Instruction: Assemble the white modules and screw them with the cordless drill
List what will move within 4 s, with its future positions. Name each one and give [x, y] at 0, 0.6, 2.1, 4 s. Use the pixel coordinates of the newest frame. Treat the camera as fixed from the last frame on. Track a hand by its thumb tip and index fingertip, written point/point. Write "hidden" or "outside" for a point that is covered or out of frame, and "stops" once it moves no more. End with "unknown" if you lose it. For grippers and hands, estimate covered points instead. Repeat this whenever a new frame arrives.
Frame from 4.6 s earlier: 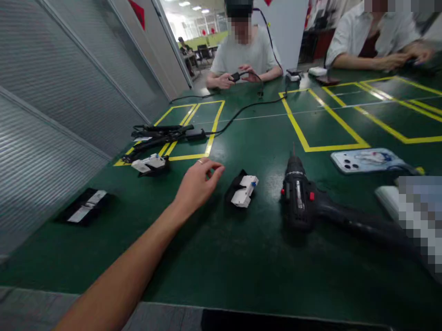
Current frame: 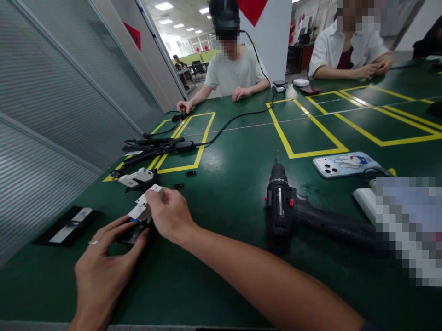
white module with black bracket and blue tab: [140, 215] [138, 217] [132, 226] [133, 222]
left hand: [150, 233]/[137, 221] [147, 238]/[117, 221] [149, 235]/[125, 217] [127, 222]/[127, 218]

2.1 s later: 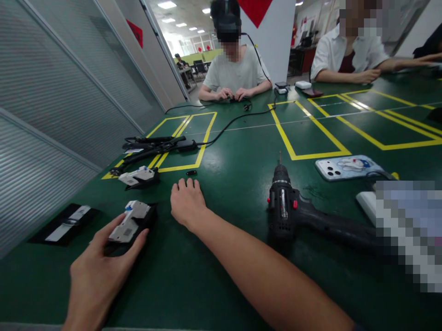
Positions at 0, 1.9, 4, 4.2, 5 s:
white module with black bracket and blue tab: [131, 225] [133, 221] [144, 220] [150, 211] [233, 184]
left hand: [148, 235]/[124, 216] [126, 221]/[126, 217] [149, 219]/[152, 215] unknown
right hand: [175, 197]/[177, 184] [136, 220]/[133, 213] [149, 216]/[160, 204] [153, 208]/[158, 191] [252, 186]/[246, 163]

